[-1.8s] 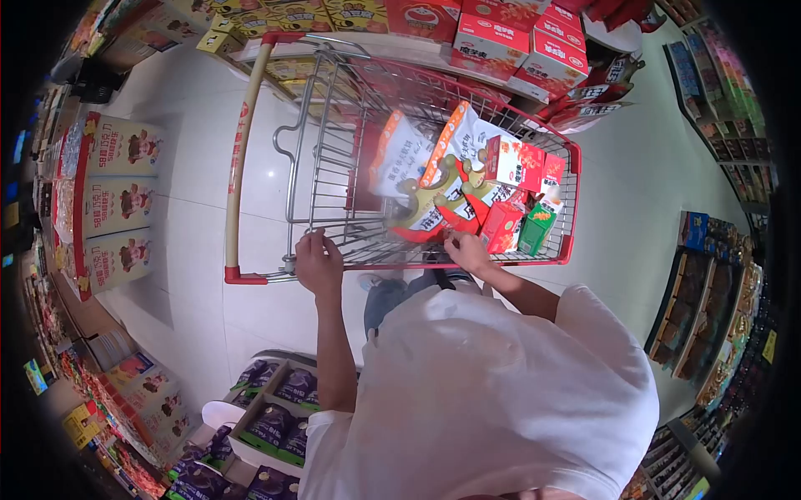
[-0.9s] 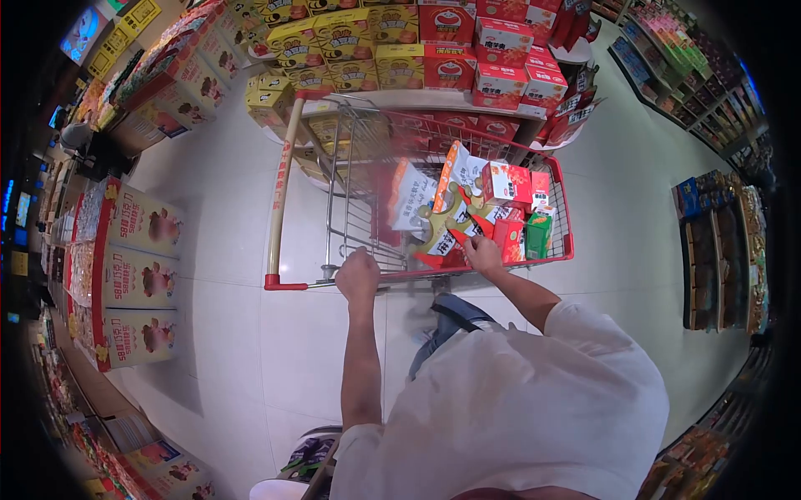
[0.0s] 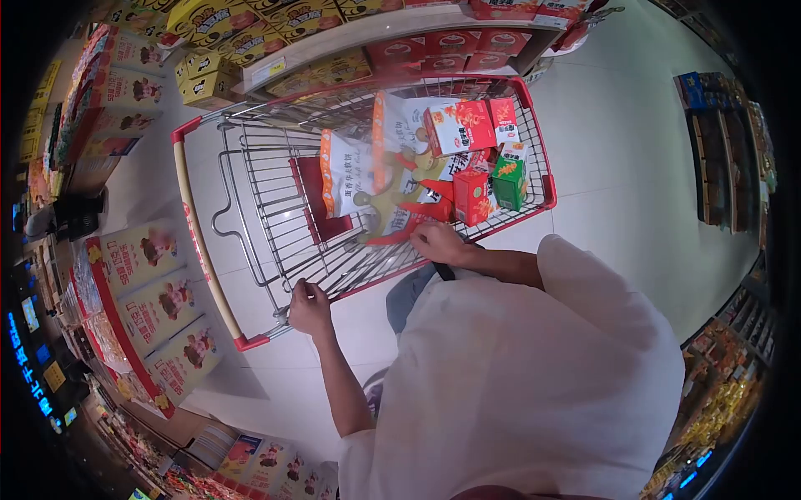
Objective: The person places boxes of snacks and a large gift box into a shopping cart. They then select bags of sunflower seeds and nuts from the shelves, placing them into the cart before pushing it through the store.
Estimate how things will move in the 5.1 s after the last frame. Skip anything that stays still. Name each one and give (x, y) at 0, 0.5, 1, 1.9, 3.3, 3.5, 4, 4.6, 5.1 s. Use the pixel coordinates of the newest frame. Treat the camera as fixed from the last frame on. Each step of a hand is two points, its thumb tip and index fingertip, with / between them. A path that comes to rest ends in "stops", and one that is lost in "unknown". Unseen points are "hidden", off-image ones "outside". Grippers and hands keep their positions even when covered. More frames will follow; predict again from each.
red-trimmed wire shopping cart: (369, 187) (374, 199) (352, 214) (355, 190) hidden (358, 188) (356, 183) stops
red snack box with round logo: hidden hidden hidden outside hidden hidden (482, 7) (401, 178) (416, 191)
left hand: (307, 284)/(303, 281) (312, 290)/(307, 287) (295, 303)/(292, 298) (291, 295)/(288, 294) unknown
right hand: (414, 238)/(420, 238) (416, 244)/(419, 243) (392, 255)/(399, 253) (396, 247)/(402, 247) unknown

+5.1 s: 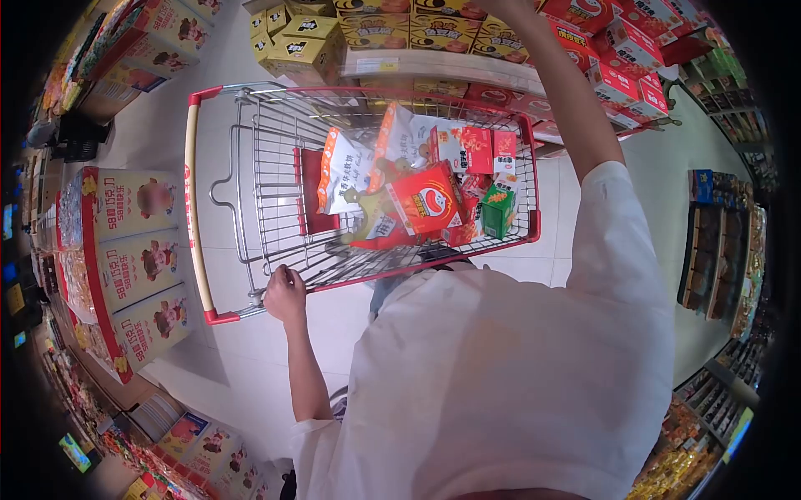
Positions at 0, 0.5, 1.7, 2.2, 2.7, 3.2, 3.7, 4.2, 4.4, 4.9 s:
red-trimmed wire shopping cart: (369, 185) (371, 187) (361, 185) (361, 185) (361, 185) (361, 185) (361, 185) (352, 173) (358, 174) (335, 177)
yellow tiger-print snack box: (448, 5) hidden (409, 144) (409, 154) stops
yellow tiger-print snack box: (373, 5) (373, 5) (373, 5) (373, 5) outside (343, 157) (355, 194) (320, 160) stops
left hand: (287, 270)/(284, 268) (288, 271)/(287, 272) (419, 154)/(400, 136) (385, 49)/(351, 39) outside (322, 165)/(304, 147) (332, 230)/(316, 216) (227, 300)/(220, 292) (232, 296)/(230, 290) (205, 280)/(204, 274)
right hand: outside outside (422, 147)/(440, 142) (428, 5)/outside outside (353, 162)/(365, 131) (372, 242)/(369, 212) (371, 282)/(376, 274) (366, 281)/(372, 272) (331, 284)/(338, 275)

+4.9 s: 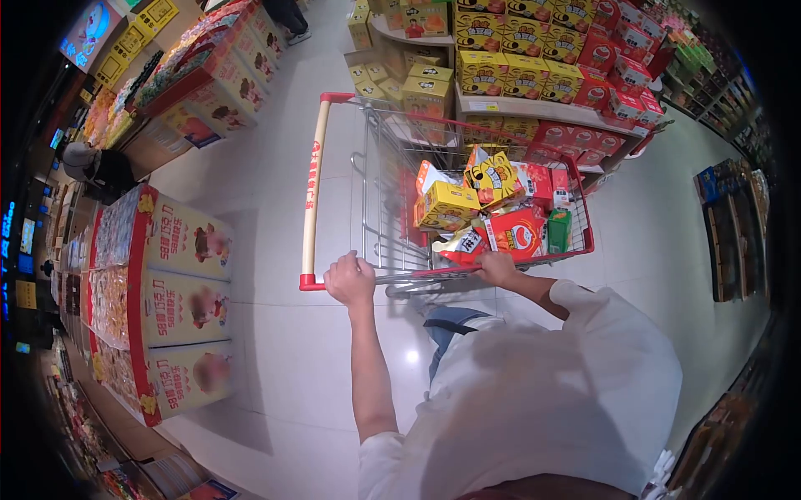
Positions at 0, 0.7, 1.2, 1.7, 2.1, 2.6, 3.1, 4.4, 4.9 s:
red-trimmed wire shopping cart: (451, 197) (398, 200) (363, 196) (335, 189) (317, 178) (295, 165) (280, 141) (291, 92) (304, 75)
left hand: (354, 262)/(355, 255) (272, 237)/(273, 232) (231, 224)/(233, 219) (206, 206)/(208, 204) (193, 185)/(195, 182) (183, 158)/(184, 156) (185, 125)/(186, 123) (222, 54)/(223, 55) (242, 34)/(243, 35)
right hand: (474, 275)/(479, 267) (399, 270)/(397, 266) (342, 268)/(340, 263) (300, 258)/(300, 254) (266, 237)/(269, 233) (234, 212)/(238, 208) (218, 180)/(223, 178) (228, 97)/(233, 98) (243, 75)/(248, 76)

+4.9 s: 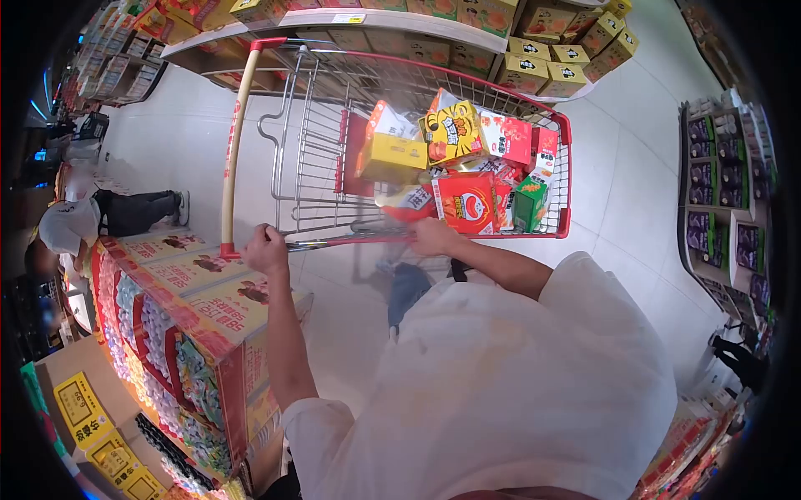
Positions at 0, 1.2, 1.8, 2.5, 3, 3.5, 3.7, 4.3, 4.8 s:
red-trimmed wire shopping cart: (407, 152) (319, 114) (284, 104) (258, 97) (271, 88) (307, 91) (304, 92) (301, 98) (304, 91)
left hand: (264, 229)/(267, 230) (193, 172)/(196, 171) (176, 158)/(179, 155) (164, 144)/(167, 141) (166, 143)/(169, 141) (183, 147)/(186, 148) (182, 152)/(185, 153) (186, 156)/(189, 154) (186, 145)/(189, 144)
right hand: (413, 246)/(411, 239) (309, 192)/(310, 187) (274, 172)/(275, 165) (255, 155)/(257, 150) (260, 158)/(261, 153) (284, 166)/(281, 163) (287, 169)/(283, 166) (292, 178)/(289, 171) (292, 170)/(288, 164)

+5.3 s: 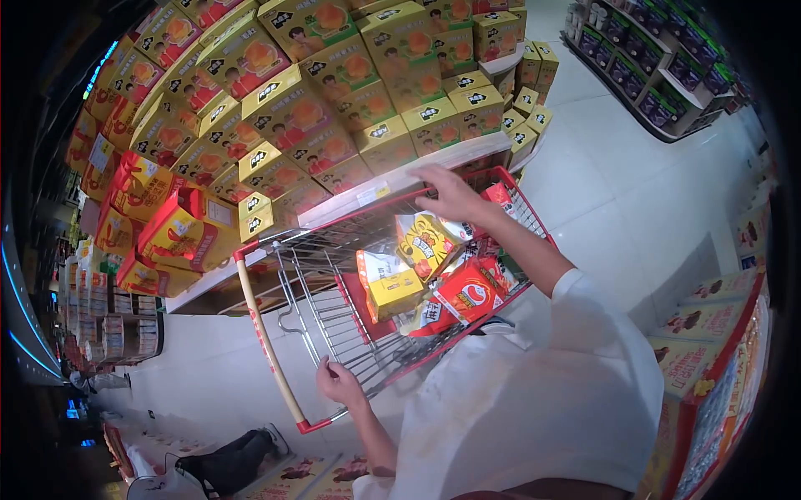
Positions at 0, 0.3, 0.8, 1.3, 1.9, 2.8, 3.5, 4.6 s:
gold and green snack box: (400, 44) (400, 44) (400, 44) (395, 64) (413, 174) (379, 265) (378, 273) (378, 273)
gold and green snack box: (414, 85) (414, 85) (414, 85) (414, 85) (414, 85) (414, 85) (418, 91) (398, 228)
left hand: (331, 363)/(326, 356) (334, 223)/(323, 204) (320, 68)/(298, 52) (383, 64)/(359, 44) (388, 187)/(369, 171) (383, 281)/(367, 269) (409, 95)/(395, 68) (402, 250)/(386, 227)
right hand: (421, 205)/(411, 175) (352, 30)/outside (318, 9)/outside (411, 36)/(391, 0) (415, 161)/(417, 131) (396, 258)/(396, 259) (418, 79)/(410, 54) (409, 226)/(420, 214)

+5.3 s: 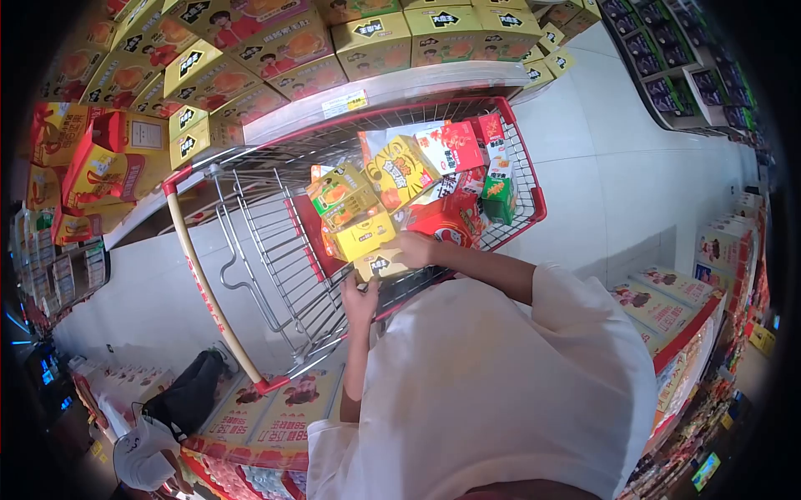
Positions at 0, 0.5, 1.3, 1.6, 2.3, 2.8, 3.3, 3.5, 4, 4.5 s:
gold and green snack box: (382, 262) (396, 280) (387, 287) stops
gold and pink snack box: (244, 15) (244, 15) (244, 15) (244, 15) (298, 130) (372, 204) (328, 209) stops
gold and pink snack box: (283, 47) (283, 47) (283, 47) (283, 47) (283, 47) (283, 47) (283, 47) (276, 31) (278, 36) (339, 151)
left hand: (375, 278)/(357, 269) (384, 278)/(375, 267) (347, 235)/(345, 233) (251, 107)/(222, 96) (273, 164)/(236, 125) (361, 234)/(346, 211) (283, 134)/(256, 115) (261, 71)/(229, 48) (259, 87)/(237, 52) (317, 202)/(293, 174)
right hand: (400, 261)/(384, 244) (412, 278)/(390, 257) (367, 192)/(362, 167) (309, 46)/outside (347, 95)/(354, 35) (395, 202)/(394, 183) (348, 118)/(362, 72) (310, 48)/outside (302, 48)/outside (362, 166)/(367, 111)

